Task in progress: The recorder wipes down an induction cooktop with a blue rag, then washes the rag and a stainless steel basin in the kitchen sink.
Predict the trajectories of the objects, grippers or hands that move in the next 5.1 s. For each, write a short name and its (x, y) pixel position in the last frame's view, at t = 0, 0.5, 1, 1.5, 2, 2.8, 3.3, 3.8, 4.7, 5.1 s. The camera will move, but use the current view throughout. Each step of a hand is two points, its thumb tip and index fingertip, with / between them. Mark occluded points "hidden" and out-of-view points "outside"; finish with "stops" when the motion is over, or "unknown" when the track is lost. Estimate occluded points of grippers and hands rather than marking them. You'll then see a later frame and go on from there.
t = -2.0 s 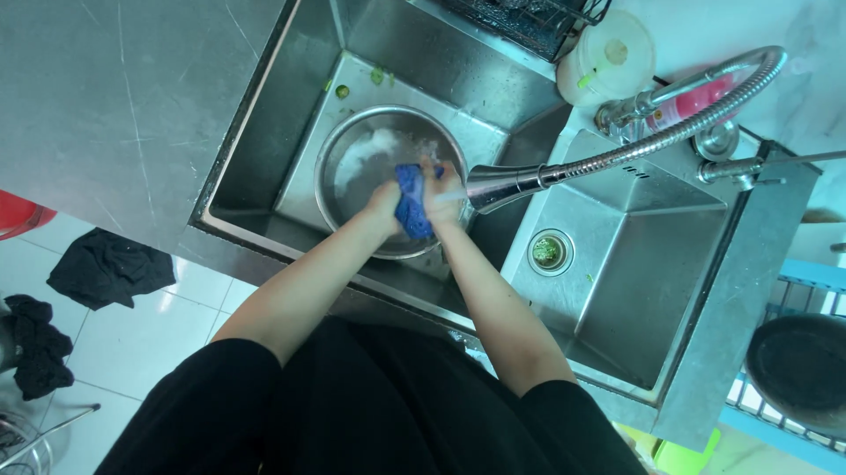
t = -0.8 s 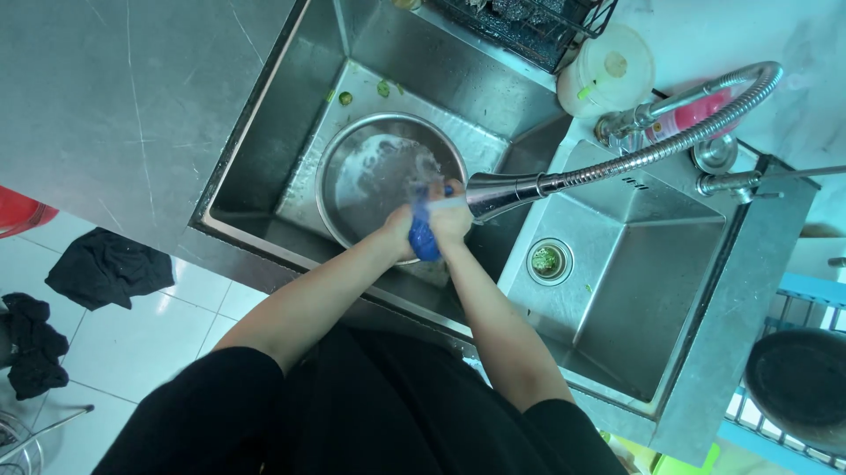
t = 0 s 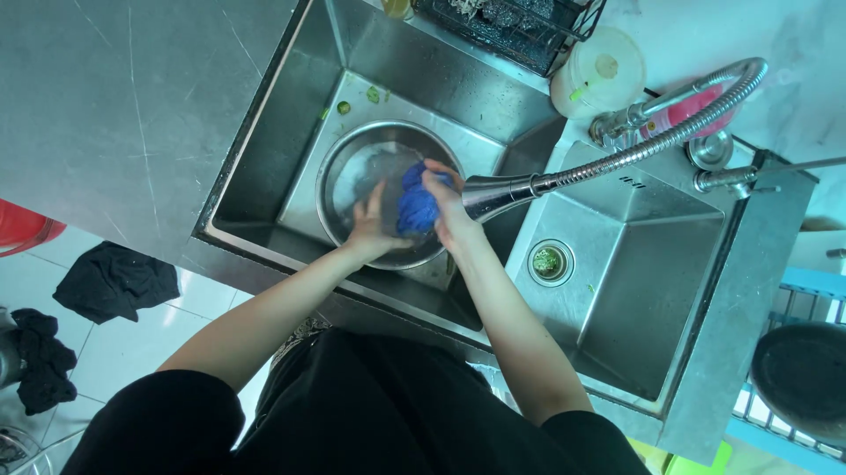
blue rag: (418, 202) (481, 226) (447, 232) (430, 222) (428, 212) (410, 221) (416, 239) (379, 247) (341, 255) (337, 240)
stainless steel basin: (390, 194) (390, 194) (390, 194) (390, 194) (390, 194) (390, 194) (390, 194) (390, 194) (420, 214) (429, 207)
chrome faucet handle: (608, 133) (608, 133) (612, 140) (625, 139) stops
left hand: (412, 247)/(380, 179) (459, 239)/(449, 221) (432, 247)/(445, 205) (421, 213)/(441, 183) (408, 170)/(431, 157) (435, 195)/(415, 187) (453, 183)/(423, 204) (433, 180)/(425, 202) (348, 214)/(352, 216) (375, 200)/(371, 192)
right hand: (426, 177)/(429, 165) (504, 189)/(505, 182) (652, 157)/(641, 137) (472, 201)/(454, 194) (435, 206)/(406, 210) (390, 237)/(391, 240) (406, 251)/(392, 250) (388, 230)/(392, 237) (474, 225)/(478, 220) (461, 244)/(458, 240)

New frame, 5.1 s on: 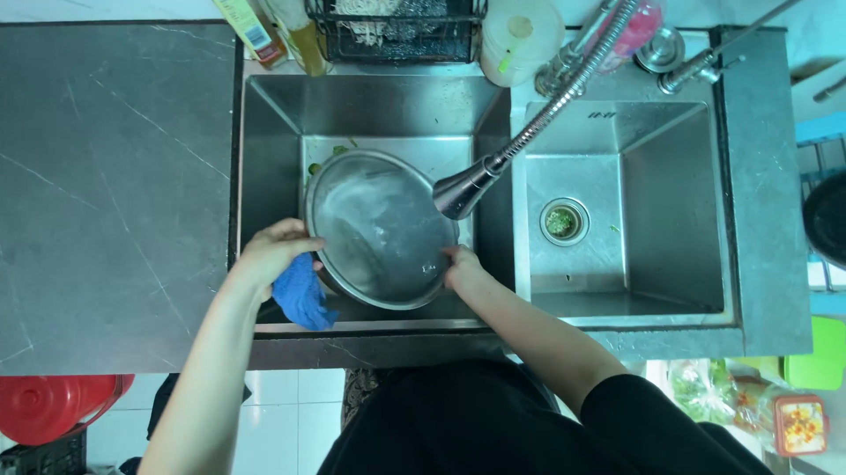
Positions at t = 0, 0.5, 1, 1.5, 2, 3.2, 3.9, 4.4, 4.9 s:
blue rag: (303, 294) (307, 325) (347, 308) (362, 306) (254, 317) (343, 263) (380, 276) (363, 325) (379, 260)
stainless steel basin: (381, 230) (430, 255) (500, 296) (485, 278) (424, 237) (587, 223) (585, 239) stops
left hand: (323, 245)/(318, 240) (354, 260)/(347, 263) (425, 246)/(427, 250) (443, 247)/(456, 226) (286, 240)/(306, 222) (329, 214)/(338, 217) (375, 259)/(366, 234) (304, 308)/(341, 283) (374, 215)/(381, 236)
right hand: (444, 248)/(441, 245) (506, 280)/(502, 270) (574, 329)/(577, 330) (564, 328)/(571, 335) (503, 289)/(500, 303) (616, 269)/(617, 267) (401, 301)/(398, 264) (373, 356)/(357, 363) (358, 280)/(368, 287)

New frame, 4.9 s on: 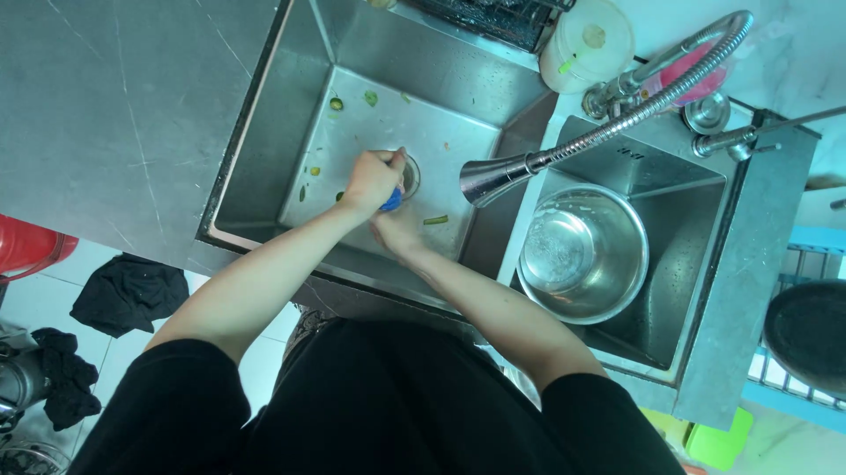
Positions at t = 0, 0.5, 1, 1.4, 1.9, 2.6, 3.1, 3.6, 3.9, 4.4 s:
blue rag: (391, 199) (418, 210) (570, 252) (695, 180) (679, 197) (617, 35) (730, 97) (650, 77) (648, 99) (648, 99)
left hand: (406, 150)/(405, 174) (425, 200)/(411, 174) (534, 295)/(534, 198) (739, 172)/(803, 144) (744, 257)/(794, 144) (592, 8)/(587, 37) (787, 115)/(760, 68) (605, 140)/(612, 110) (350, 146)/(351, 133) (300, 206)/(305, 198)
right hand: (366, 211)/(372, 222) (437, 230)/(437, 213) (717, 259)/(692, 258) outside (827, 275)/outside outside outside (809, 43)/(821, 29) (550, 199)/(553, 197) (429, 195)/(430, 192)

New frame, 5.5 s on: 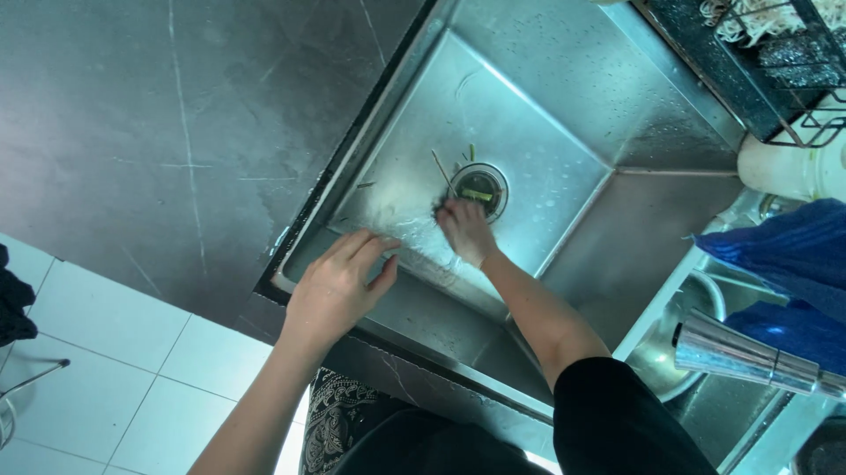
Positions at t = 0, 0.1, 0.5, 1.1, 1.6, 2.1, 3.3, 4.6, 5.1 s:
thin wooden toothpicks: (440, 166) (440, 166) (457, 177) (482, 192) (433, 233) (451, 221) (457, 214) (487, 202) (487, 202)
left hand: (392, 263)/(394, 244) (393, 261)/(394, 243) (394, 256)/(394, 243) (421, 227)/(422, 208) (432, 218)/(430, 207) (456, 223)/(454, 215) (461, 225)/(465, 218) (423, 188)/(422, 161) (431, 193)/(431, 167)
right hand: (447, 226)/(444, 213) (453, 204)/(454, 194) (459, 156)/(474, 148) (478, 193)/(481, 184) (454, 246)/(441, 239) (449, 243)/(434, 246) (457, 216)/(446, 211) (392, 205)/(392, 176) (501, 203)/(510, 199)

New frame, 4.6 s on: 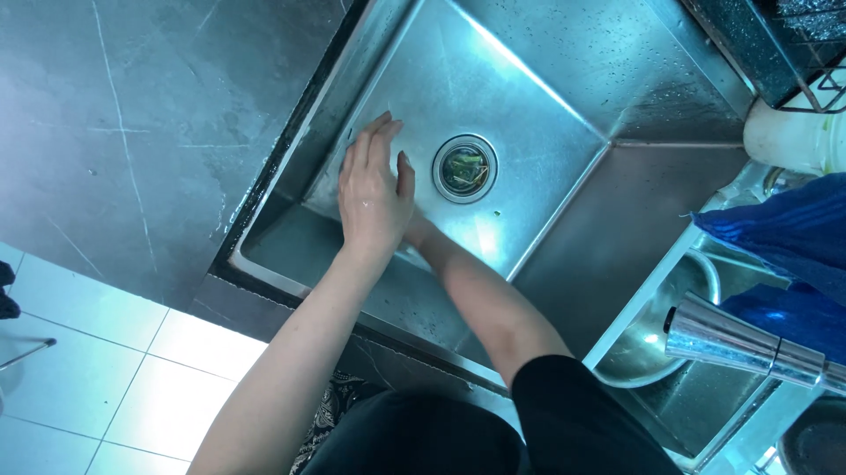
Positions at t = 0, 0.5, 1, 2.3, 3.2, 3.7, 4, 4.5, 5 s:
metal sink strainer: (464, 169) (464, 169) (461, 168) (456, 198) (531, 425) (565, 463) outside outside outside
left hand: (397, 155)/(393, 124) (407, 160)/(405, 132) (413, 168)/(415, 141) (399, 170)/(404, 159) (420, 211)/(424, 200) (385, 214)/(390, 202) (465, 299)/(481, 290) outside outside
right hand: (374, 178)/(375, 148) (493, 176)/(503, 172) (482, 176)/(482, 169) (450, 206)/(454, 189) (466, 332)/(476, 318) (463, 361)/(474, 348) (451, 397)/(461, 382) outside outside

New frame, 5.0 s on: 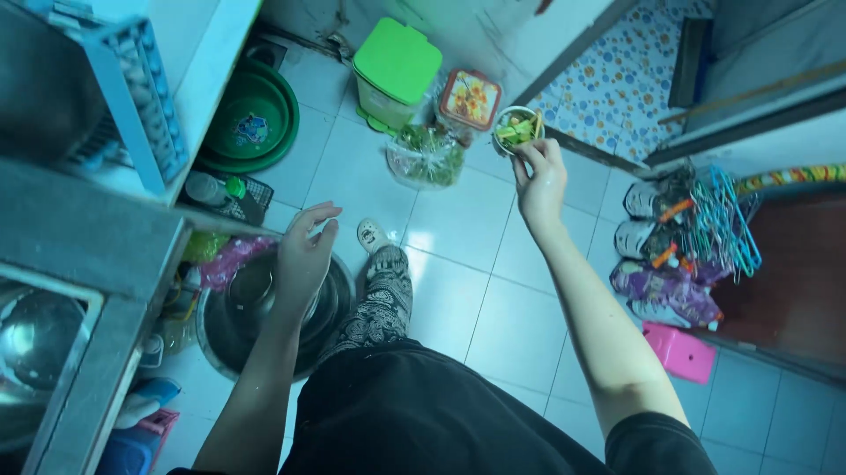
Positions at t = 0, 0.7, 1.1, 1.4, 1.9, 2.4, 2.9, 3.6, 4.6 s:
metal sink strainer: (517, 129) outside outside (374, 42) (382, 46) (378, 37) (373, 34) outside outside
left hand: (335, 223)/(339, 211) (230, 118)/(232, 114) (238, 57)/(242, 58) (254, 51)/(259, 56) (265, 41)/(269, 45) outside outside (244, 20)/(246, 13) outside
right hand: (514, 162)/(515, 151) (377, 28)/(372, 18) (351, 19)/(351, 16) (389, 35)/(390, 34) (387, 43)/(389, 53) (389, 34)/(389, 39) (385, 29)/(383, 36) (290, 15)/(280, 2) (5, 367)/outside

